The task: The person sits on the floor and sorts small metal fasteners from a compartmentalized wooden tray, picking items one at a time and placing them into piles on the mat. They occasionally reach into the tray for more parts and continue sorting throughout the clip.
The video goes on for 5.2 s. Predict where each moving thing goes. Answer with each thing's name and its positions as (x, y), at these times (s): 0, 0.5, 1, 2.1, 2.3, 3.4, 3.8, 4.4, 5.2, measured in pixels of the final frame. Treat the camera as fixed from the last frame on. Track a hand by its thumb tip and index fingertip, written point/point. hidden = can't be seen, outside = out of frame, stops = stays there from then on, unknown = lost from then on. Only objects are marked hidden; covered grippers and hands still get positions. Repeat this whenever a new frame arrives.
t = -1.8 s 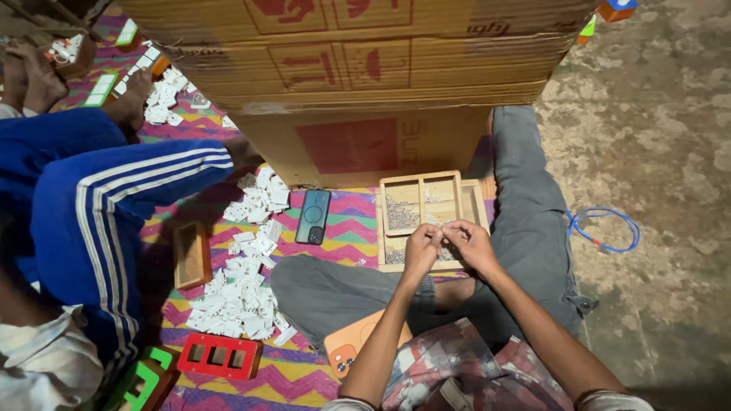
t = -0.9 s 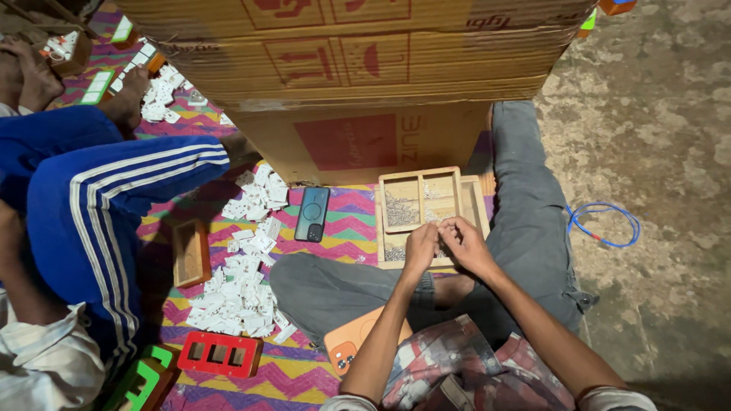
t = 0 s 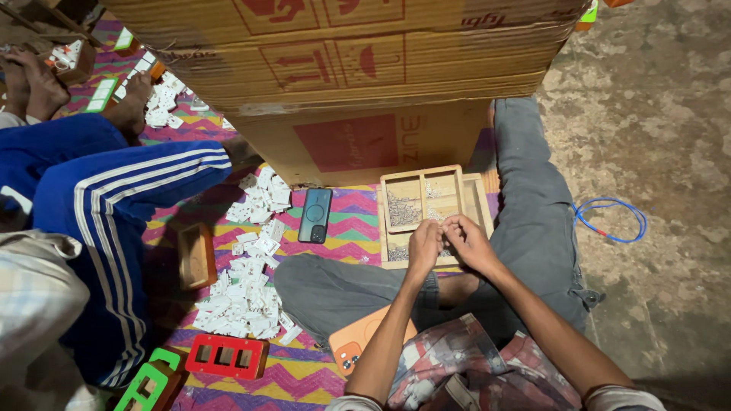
left hand: (436, 216)/(442, 231) (438, 219)/(442, 229) (434, 218)/(439, 233) (439, 232)/(441, 243) (436, 231)/(439, 245) (435, 231)/(439, 246) (430, 232)/(435, 252) (411, 225)/(422, 239) (395, 223)/(415, 231)
right hand: (444, 229)/(443, 226) (443, 229)/(443, 226) (442, 230)/(441, 227) (447, 237)/(448, 234) (446, 237)/(447, 234) (443, 241)/(444, 237) (442, 245)/(445, 239) (443, 242)/(449, 240) (457, 231)/(451, 226)

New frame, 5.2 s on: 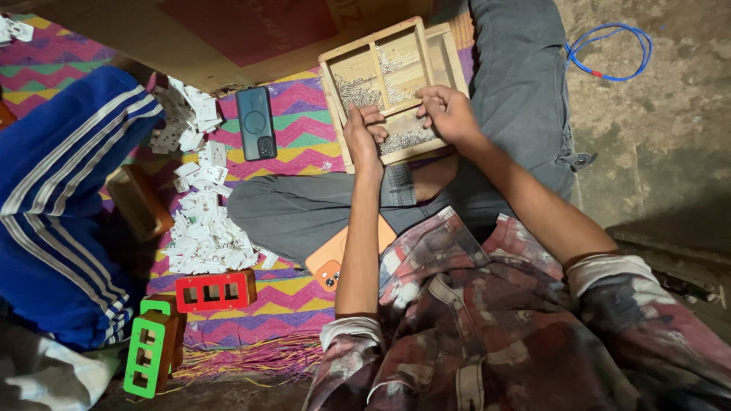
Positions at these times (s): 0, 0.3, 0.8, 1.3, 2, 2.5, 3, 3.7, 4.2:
left hand: (349, 105)/(375, 110) (350, 106)/(378, 112) (369, 103)/(385, 113) (398, 112)/(399, 112) (404, 116)/(405, 106) (405, 113)/(406, 109) (411, 115)/(409, 106) (406, 111)/(402, 108) (402, 112)/(404, 110)
right hand: (423, 99)/(415, 95) (403, 152)/(402, 144) (410, 138)/(411, 138) (414, 119)/(411, 111) (413, 112)/(407, 107) (415, 112)/(412, 111) (415, 109)/(415, 108) (413, 110)/(411, 109) (409, 109)/(403, 104)

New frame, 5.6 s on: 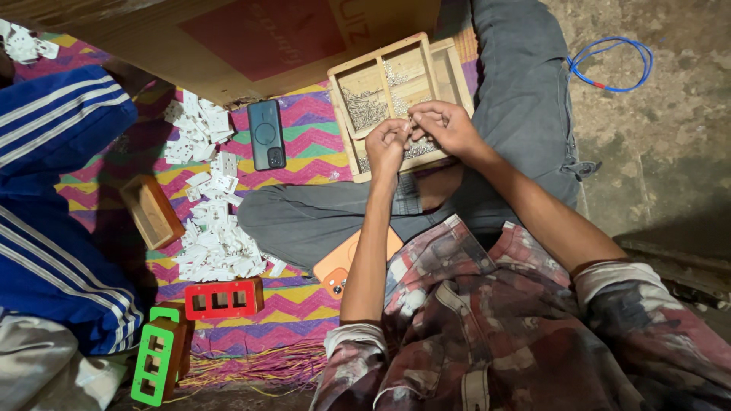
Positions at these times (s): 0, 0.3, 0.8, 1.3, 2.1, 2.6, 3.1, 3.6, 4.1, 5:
left hand: (408, 125)/(411, 125) (408, 125)/(411, 125) (409, 125)/(411, 125) (410, 126)/(412, 126) (403, 122)/(412, 132) (405, 120)/(412, 132) (389, 115)/(400, 137) (364, 114)/(382, 115) (369, 115)/(387, 118) (384, 103)/(398, 111)
right hand: (419, 119)/(411, 114) (419, 119)/(411, 116) (417, 121)/(411, 115) (420, 119)/(412, 115) (415, 129)/(412, 128) (417, 128)/(415, 128) (417, 126)/(417, 123) (416, 122)/(416, 121) (421, 118)/(415, 116) (407, 143)/(408, 144)

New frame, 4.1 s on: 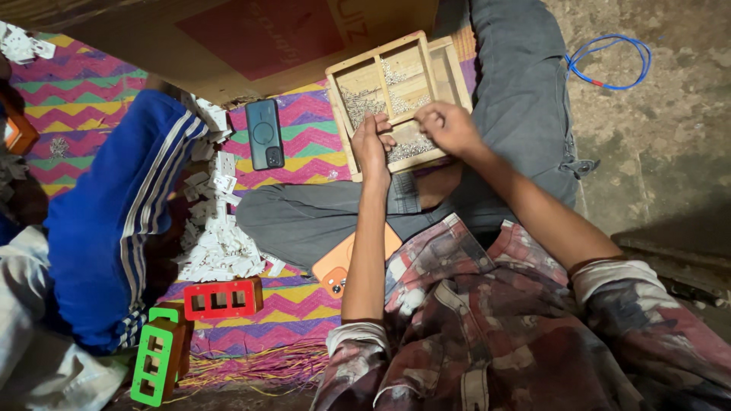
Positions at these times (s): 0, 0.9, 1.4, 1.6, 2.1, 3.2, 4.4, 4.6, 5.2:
left hand: (368, 114)/(385, 117) (383, 102)/(396, 111) (401, 95)/(407, 107) (403, 87)/(406, 98) (410, 108)/(408, 103) (408, 103)/(408, 100) (406, 104)/(408, 105) (405, 103)/(403, 103) (413, 120)/(413, 117)
right hand: (419, 117)/(413, 115) (406, 142)/(407, 143) (400, 132)/(403, 129) (408, 117)/(399, 114) (407, 99)/(405, 88) (405, 99)/(400, 85) (404, 100)/(396, 98) (408, 102)/(398, 98) (421, 117)/(413, 110)

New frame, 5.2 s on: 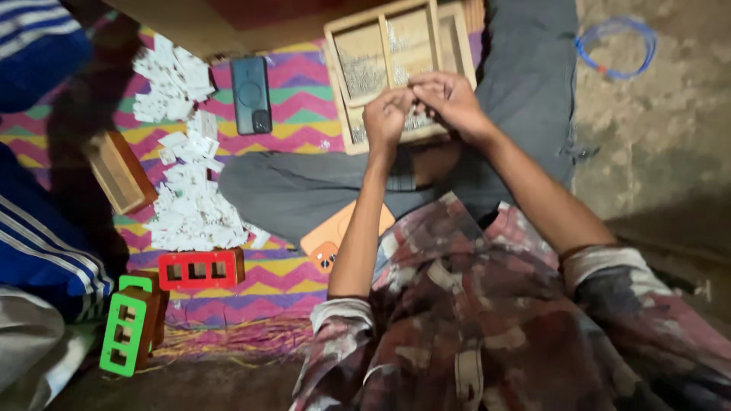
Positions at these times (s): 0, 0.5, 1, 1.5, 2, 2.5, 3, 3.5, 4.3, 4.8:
left hand: (408, 95)/(409, 92) (405, 98)/(408, 97) (403, 97)/(407, 97) (401, 97)/(404, 96) (401, 98)/(406, 100) (392, 91)/(401, 113) (395, 90)/(405, 114) (391, 90)/(398, 112) (351, 85)/(374, 86) (361, 85)/(381, 90)
right hand: (419, 91)/(411, 83) (416, 93)/(407, 86) (416, 90)/(407, 84) (414, 92)/(404, 87) (412, 93)/(405, 91) (407, 101)/(405, 100) (407, 102)/(404, 100) (406, 104)/(404, 100) (418, 84)/(415, 84) (414, 97)/(411, 96)

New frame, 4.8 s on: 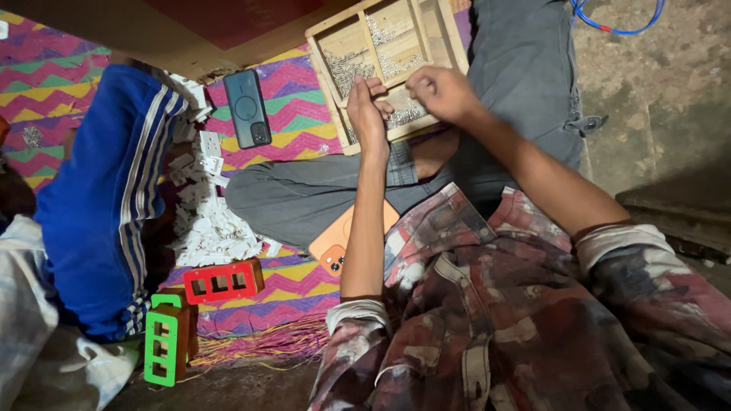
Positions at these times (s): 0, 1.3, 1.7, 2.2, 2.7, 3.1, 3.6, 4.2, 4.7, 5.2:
left hand: (355, 80)/(377, 83) (363, 78)/(384, 90) (394, 90)/(393, 91) (413, 95)/(405, 96) (408, 93)/(404, 97) (407, 92)/(403, 96) (403, 91)/(399, 95) (400, 97)/(397, 99) (403, 89)/(401, 85) (403, 84)/(400, 83)
right hand: (410, 85)/(408, 84) (413, 107)/(403, 104) (412, 91)/(403, 82) (417, 86)/(410, 73) (417, 78)/(413, 64) (453, 54)/(454, 44) (410, 96)/(406, 83) (406, 101)/(406, 95) (410, 83)/(414, 80) (412, 80)/(413, 80)

